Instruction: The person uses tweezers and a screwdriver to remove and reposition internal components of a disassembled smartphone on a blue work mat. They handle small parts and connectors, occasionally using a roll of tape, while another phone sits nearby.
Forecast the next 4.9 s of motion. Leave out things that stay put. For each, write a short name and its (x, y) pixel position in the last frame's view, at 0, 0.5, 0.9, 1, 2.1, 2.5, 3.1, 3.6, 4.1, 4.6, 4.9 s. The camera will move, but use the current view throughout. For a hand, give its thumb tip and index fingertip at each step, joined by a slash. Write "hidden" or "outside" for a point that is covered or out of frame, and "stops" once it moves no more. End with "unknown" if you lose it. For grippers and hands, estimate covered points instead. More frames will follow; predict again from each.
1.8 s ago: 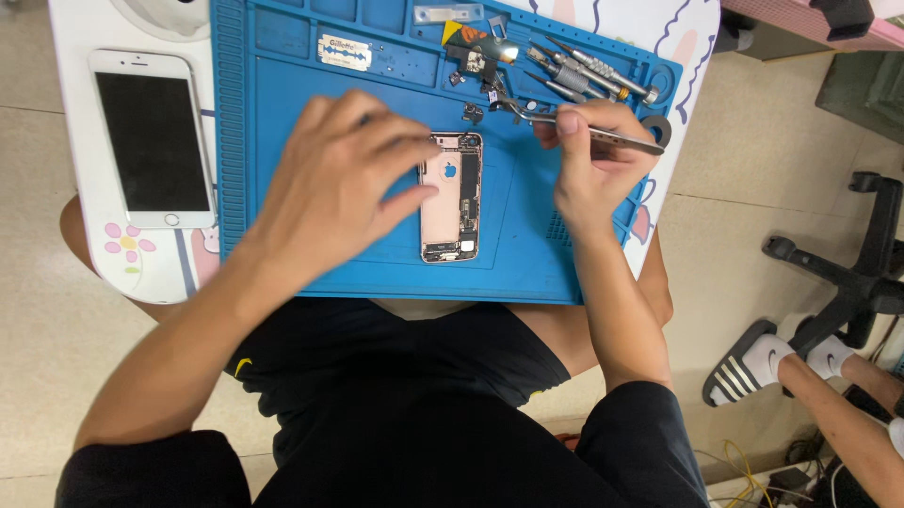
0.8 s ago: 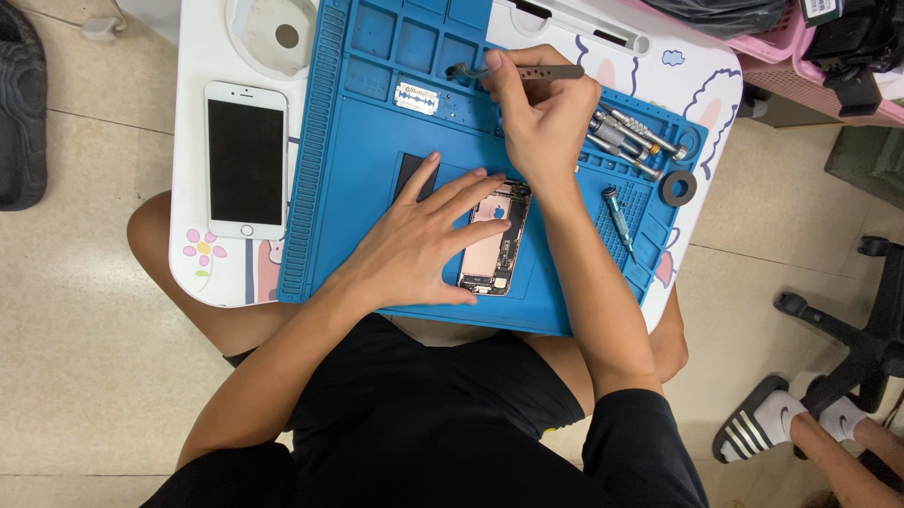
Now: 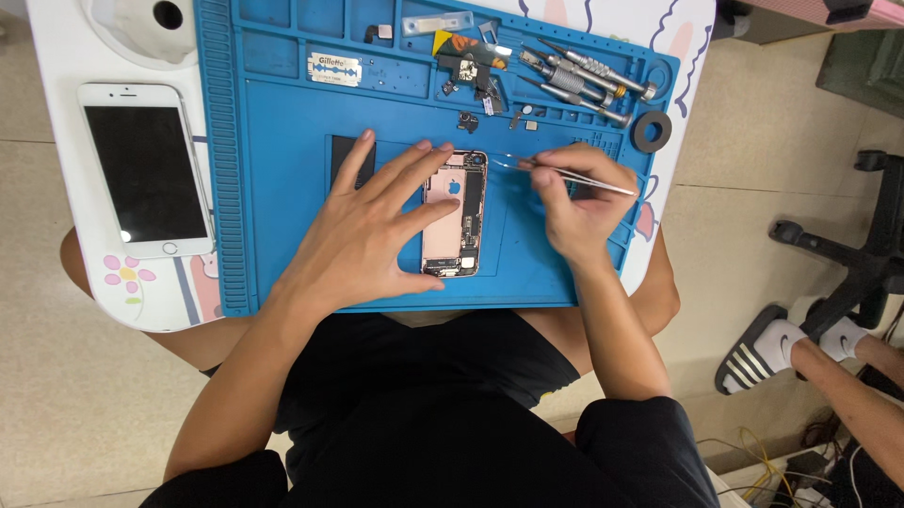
curved metal tweezers: (568, 175) (539, 165) (542, 167) (541, 167) (542, 161) (542, 170) (545, 174) (549, 175) (552, 173) (561, 167) (554, 176)
left hand: (441, 289)/(454, 206) (424, 265)/(437, 233) (420, 262)/(431, 232) (418, 268)/(433, 233) (418, 265)/(431, 234) (419, 265)/(433, 229) (420, 266)/(433, 228) (421, 268)/(434, 228) (420, 266)/(433, 227) stops
right hand: (537, 165)/(539, 161) (507, 157)/(508, 156) (503, 160)/(506, 159) (501, 160)/(504, 156) (516, 147)/(510, 152) (513, 161)/(511, 161) (515, 166)/(515, 168) (519, 164)/(520, 169) (521, 162)/(520, 166) (538, 156)/(533, 160) (532, 164)/(527, 168)

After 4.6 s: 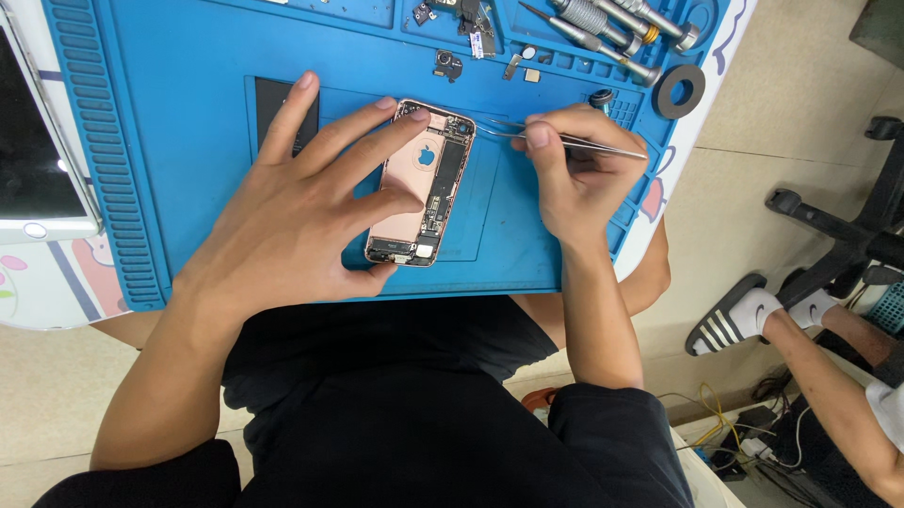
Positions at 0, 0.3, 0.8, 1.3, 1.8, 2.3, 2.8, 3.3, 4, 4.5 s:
curved metal tweezers: (565, 141) (556, 154) (544, 162) (539, 174) (522, 198) (518, 203) (555, 180) (512, 198) (601, 174) (656, 287)
small square metal cover: hidden hidden hidden hidden hidden (463, 130) (464, 129) (461, 128) (506, 148) (548, 284)
left hand: (385, 249)/(396, 211) (386, 249)/(398, 213) (386, 248)/(399, 212) (386, 247)/(398, 211) (388, 246)/(400, 212) (390, 246)/(399, 211) (388, 247)/(398, 212) (392, 251)/(399, 212) (391, 251)/(395, 212) (396, 265)/(404, 213)
right hand: (537, 125)/(530, 128) (528, 138)/(522, 141) (512, 142)/(511, 151) (506, 155)/(509, 159) (483, 184)/(496, 173) (480, 186)/(494, 176) (521, 160)/(529, 165) (481, 171)/(496, 171) (587, 150)/(571, 166) (673, 262)/(642, 278)

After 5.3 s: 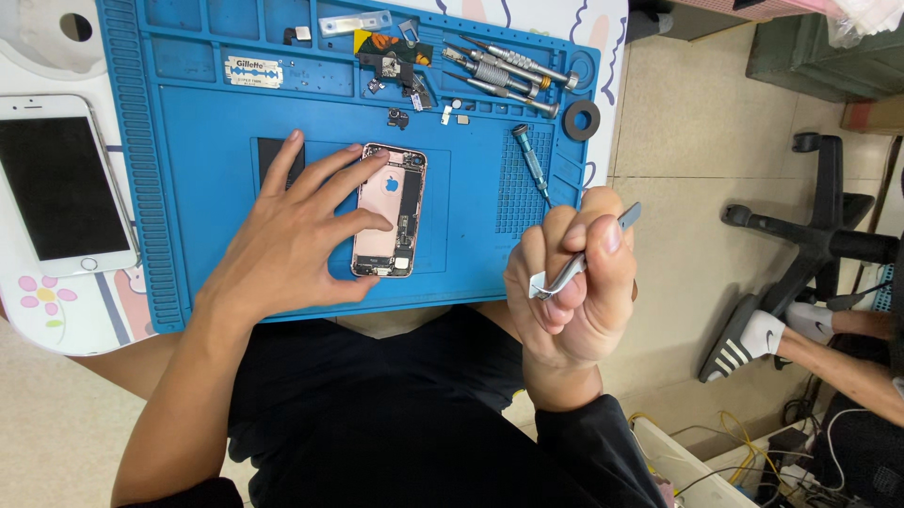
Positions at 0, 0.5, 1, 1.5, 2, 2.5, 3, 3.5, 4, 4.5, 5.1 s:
curved metal tweezers: (585, 255) (566, 150) (507, 137) (512, 140) (513, 146) (515, 153) (510, 152) (542, 186) (566, 143) (572, 84) (540, 84)
small square metal cover: (537, 284) (509, 135) (445, 129) (450, 127) (447, 132) (448, 132) (445, 135) (474, 169) (485, 86) (477, 22) (436, 40)
right hand: (597, 227)/(580, 255) (571, 128)/(556, 142) (505, 117)/(491, 133) (511, 126)/(499, 135) (506, 136)/(494, 138) (505, 141)/(496, 143) (500, 144)/(491, 141) (547, 174)/(525, 178) (564, 112)/(539, 121) (562, 47)/(540, 59) (513, 51)/(503, 62)

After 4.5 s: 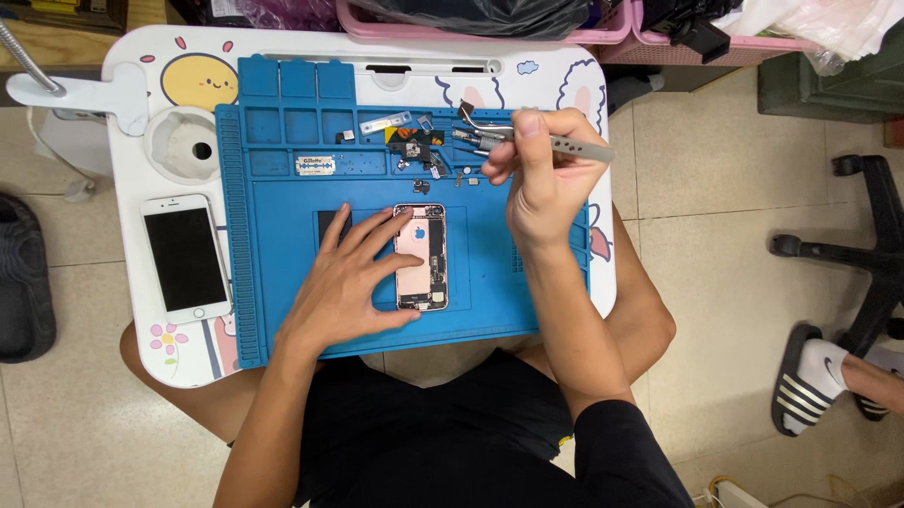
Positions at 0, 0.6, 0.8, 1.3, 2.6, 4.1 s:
curved metal tweezers: (540, 140) (520, 143) (505, 142) (490, 148) (506, 152) (498, 145)
small square metal cover: (466, 109) (443, 125) (435, 126) (431, 136) (447, 136) (461, 136)
right hand: (526, 116)/(515, 126) (496, 123)/(492, 132) (481, 124)/(478, 132) (465, 131)/(467, 142) (490, 135)/(486, 142) (499, 131)/(486, 137)

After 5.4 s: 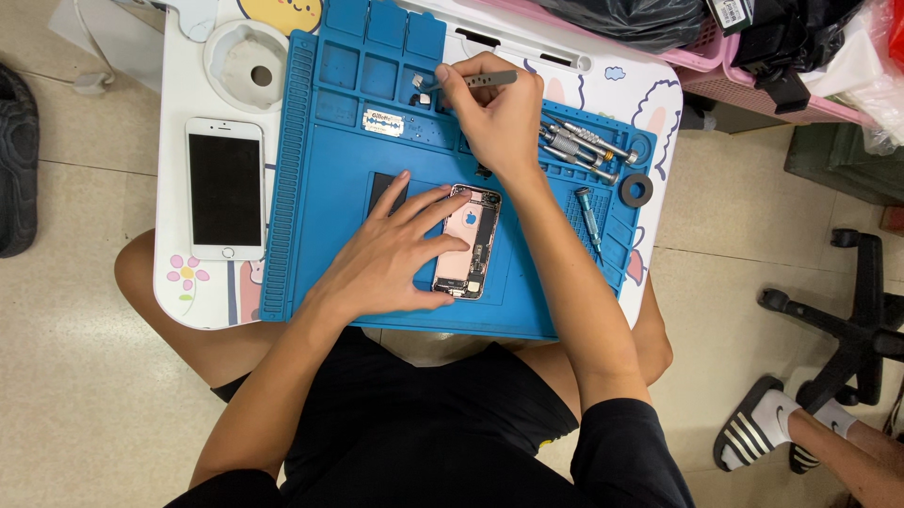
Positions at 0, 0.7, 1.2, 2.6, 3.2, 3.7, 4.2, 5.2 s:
curved metal tweezers: (472, 82) (610, 188) (556, 190) (538, 208) (536, 207) (534, 208) (541, 206) (543, 211)
left hand: (453, 301)/(463, 252) (452, 294)/(460, 250) (458, 289)/(459, 245) (452, 289)/(457, 241) (449, 287)/(457, 242) (452, 285)/(454, 242) (452, 286)/(457, 242) (451, 302)/(468, 229)
right hand: (443, 69)/(440, 85) (599, 189)/(606, 177) (543, 191)/(547, 176) (528, 203)/(521, 203) (524, 204)/(522, 198) (523, 204)/(520, 201) (528, 203)/(527, 195) (530, 212)/(543, 199)

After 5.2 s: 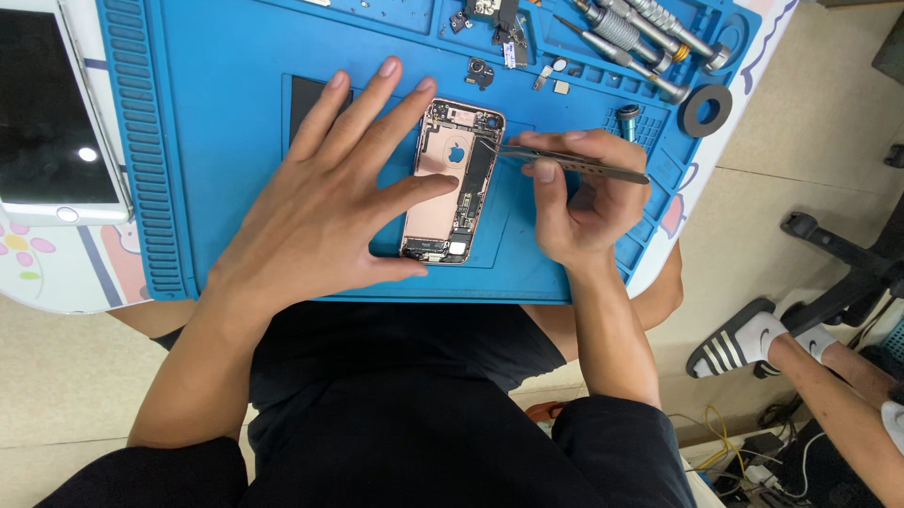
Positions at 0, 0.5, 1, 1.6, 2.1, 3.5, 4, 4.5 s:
curved metal tweezers: (568, 161) (588, 145) (575, 144) (572, 143) (582, 151) (570, 149) (593, 205) (558, 203)
right hand: (548, 159)/(571, 141) (576, 146)/(598, 126) (554, 144)/(573, 120) (550, 144)/(570, 121) (561, 151)/(584, 132) (548, 147)/(570, 131) (578, 198)/(594, 182) (557, 216)/(565, 204)

